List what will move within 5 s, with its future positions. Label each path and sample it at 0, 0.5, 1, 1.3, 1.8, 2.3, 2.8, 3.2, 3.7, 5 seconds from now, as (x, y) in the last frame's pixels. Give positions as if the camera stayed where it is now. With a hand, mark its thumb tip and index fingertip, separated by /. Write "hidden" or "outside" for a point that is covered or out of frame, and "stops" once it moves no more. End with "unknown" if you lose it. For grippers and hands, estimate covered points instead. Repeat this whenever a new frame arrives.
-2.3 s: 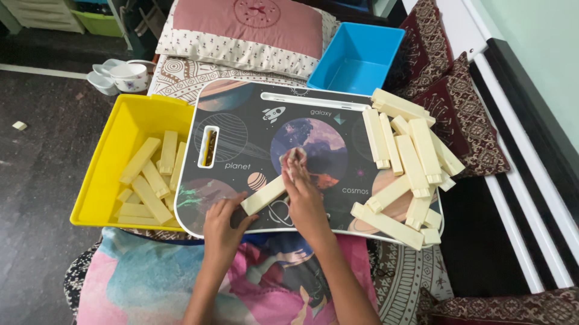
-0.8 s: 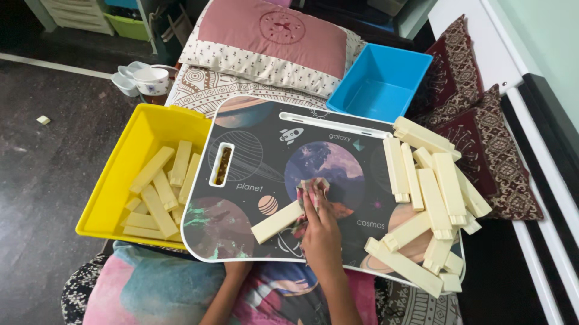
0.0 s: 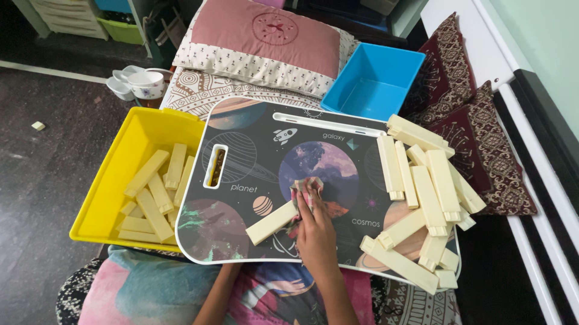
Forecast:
cream rectangular plastic block: (276, 220) (276, 220) (276, 220) (276, 220) (276, 220) (278, 220) (291, 214) (284, 216) (282, 223) (280, 222)
small pinkish patterned cloth: (308, 188) (306, 188) (307, 188) (309, 190) (309, 190) (308, 189) (252, 217) (266, 243) (306, 210) (301, 204)
left hand: (243, 227)/(230, 213) (244, 226)/(229, 211) (260, 240)/(251, 224) (257, 240)/(256, 228) (275, 279)/(269, 273) (257, 250)/(251, 218) (250, 248)/(223, 209) (257, 246)/(244, 213) (260, 247)/(255, 225) (259, 247)/(250, 224)
right hand: (304, 220)/(300, 190) (302, 219)/(299, 189) (304, 219)/(299, 190) (305, 219)/(300, 191) (304, 221)/(297, 191) (305, 214)/(298, 190) (255, 245)/(242, 228) (283, 240)/(271, 224) (309, 216)/(313, 198) (300, 226)/(297, 199)

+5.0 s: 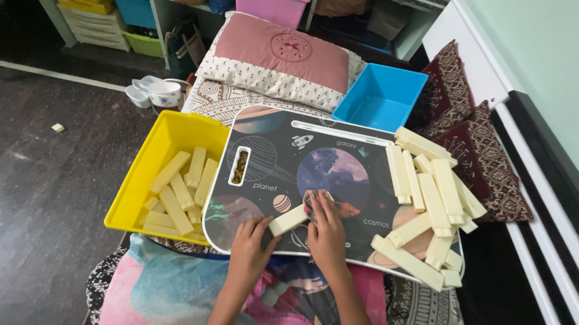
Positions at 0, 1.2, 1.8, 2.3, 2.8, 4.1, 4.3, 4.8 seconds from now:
small pinkish patterned cloth: (317, 200) (318, 201) (278, 220) (330, 196) (327, 196) (323, 195) (282, 211) (318, 199)
left hand: (278, 238)/(270, 216) (278, 239)/(270, 218) (276, 239)/(269, 219) (278, 239)/(270, 218) (279, 239)/(270, 218) (278, 238)/(260, 205) (272, 235)/(257, 203) (279, 235)/(273, 225)
right hand: (315, 221)/(314, 195) (321, 220)/(316, 193) (295, 238)/(277, 215) (333, 222)/(334, 188) (332, 218)/(331, 188) (324, 214)/(322, 189) (290, 237)/(279, 211) (322, 218)/(315, 194)

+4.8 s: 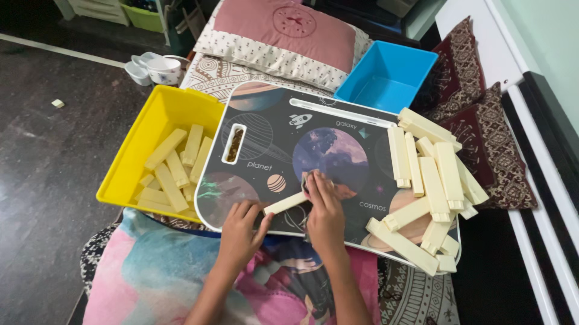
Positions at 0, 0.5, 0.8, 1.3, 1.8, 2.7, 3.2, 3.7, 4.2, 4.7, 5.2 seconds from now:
cream rectangular plastic block: (293, 200) (301, 192) (290, 195) (290, 198) (295, 198) (292, 193) (299, 187) (292, 191) (294, 190) (291, 190) (299, 187)
small pinkish patterned cloth: (311, 181) (265, 196) (312, 174) (317, 178) (319, 178) (314, 165) (268, 187) (322, 167) (297, 177) (322, 167) (272, 187)
left hand: (270, 216)/(265, 206) (266, 221)/(263, 208) (266, 216)/(260, 205) (266, 213)/(261, 203) (272, 215)/(264, 207) (276, 218)/(264, 196) (265, 215)/(259, 193) stops
right hand: (315, 199)/(308, 176) (270, 218)/(265, 195) (314, 200)/(310, 170) (319, 199)/(316, 172) (316, 201)/(313, 172) (313, 183)/(315, 159) (273, 217)/(265, 190) (316, 198)/(318, 163) (292, 203)/(290, 177) (319, 199)/(319, 165) (280, 212)/(267, 189)

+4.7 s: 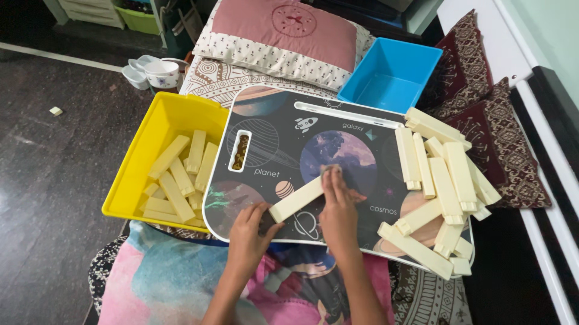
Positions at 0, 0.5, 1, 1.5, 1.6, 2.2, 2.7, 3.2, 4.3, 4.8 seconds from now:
small pinkish patterned cloth: (330, 173) (280, 195) (326, 174) (280, 197) (284, 191) (279, 201) (283, 202) (285, 193) (269, 213) (309, 173)
left hand: (281, 224)/(267, 204) (277, 227)/(267, 205) (283, 228)/(271, 208) (278, 228)/(269, 205) (281, 226)/(270, 206) (275, 227)/(268, 207) (280, 226)/(269, 210) (280, 226)/(264, 203) (274, 221)/(264, 201) (296, 249)/(290, 242)
right hand: (327, 206)/(327, 171) (288, 220)/(275, 198) (325, 202)/(321, 172) (285, 223)/(272, 201) (298, 221)/(282, 194) (284, 230)/(273, 204) (299, 233)/(283, 208) (291, 226)/(283, 202) (287, 242)/(272, 219) (323, 199)/(311, 167)

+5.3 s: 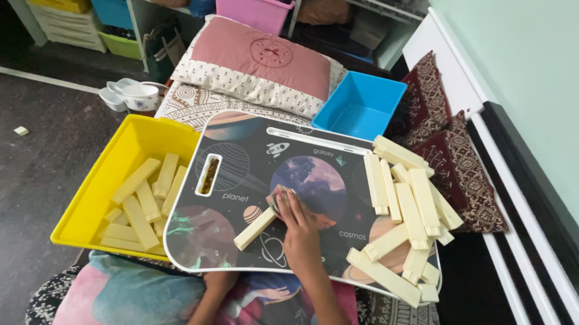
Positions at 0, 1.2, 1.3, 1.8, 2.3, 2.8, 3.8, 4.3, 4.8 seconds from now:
cream rectangular plastic block: (261, 223) (259, 221) (260, 218) (270, 212) (262, 218) (261, 221) (270, 220) (266, 220) (263, 220)
small pinkish patterned cloth: (280, 198) (274, 198) (273, 196) (230, 224) (283, 190) (279, 194) (235, 230) (267, 209) (282, 192)
left hand: (238, 258)/(231, 247) (249, 240)/(243, 218) (245, 239)/(236, 217) (237, 245)/(228, 221) (243, 246)/(233, 226) (245, 248)/(234, 228) (242, 250)/(225, 221) (246, 249)/(223, 224) (246, 250)/(228, 228)
right hand: (292, 226)/(280, 194) (285, 220)/(276, 188) (284, 220)/(276, 186) (248, 253)/(241, 222) (288, 219)/(289, 186) (287, 224)/(280, 194) (250, 250)/(236, 231) (283, 237)/(265, 209) (297, 213)/(292, 186)

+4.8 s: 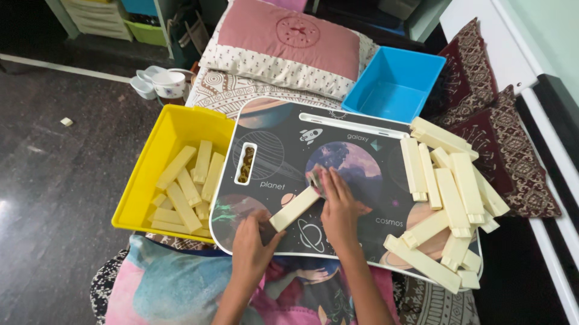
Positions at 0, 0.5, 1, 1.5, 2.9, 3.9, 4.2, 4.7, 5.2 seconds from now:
right hand: (331, 200)/(327, 173) (330, 201)/(321, 177) (327, 198)/(321, 177) (326, 202)/(321, 176) (325, 201)/(320, 178) (325, 201)/(320, 177) stops

